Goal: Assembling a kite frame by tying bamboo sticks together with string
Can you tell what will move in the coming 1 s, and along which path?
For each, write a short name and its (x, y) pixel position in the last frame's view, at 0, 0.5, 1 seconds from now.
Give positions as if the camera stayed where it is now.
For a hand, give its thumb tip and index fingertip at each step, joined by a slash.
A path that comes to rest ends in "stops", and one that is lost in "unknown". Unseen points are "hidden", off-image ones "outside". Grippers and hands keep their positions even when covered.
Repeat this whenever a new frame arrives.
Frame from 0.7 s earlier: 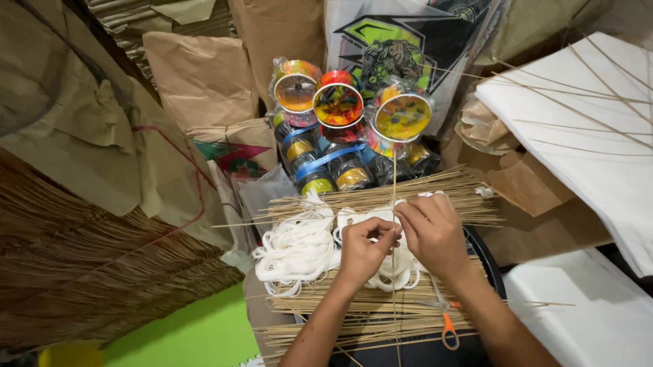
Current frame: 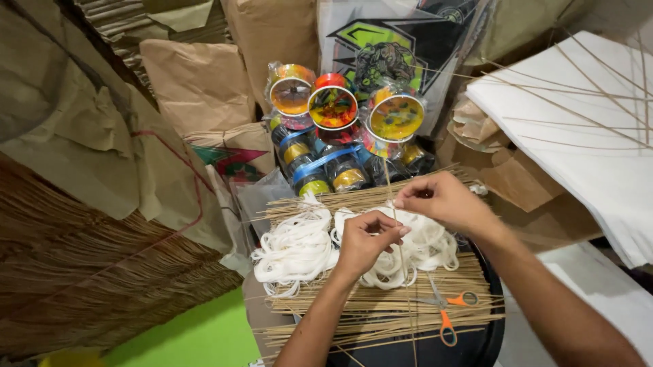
right hand: (397, 207)/(398, 210) (408, 213)/(409, 217) (410, 215)/(410, 217)

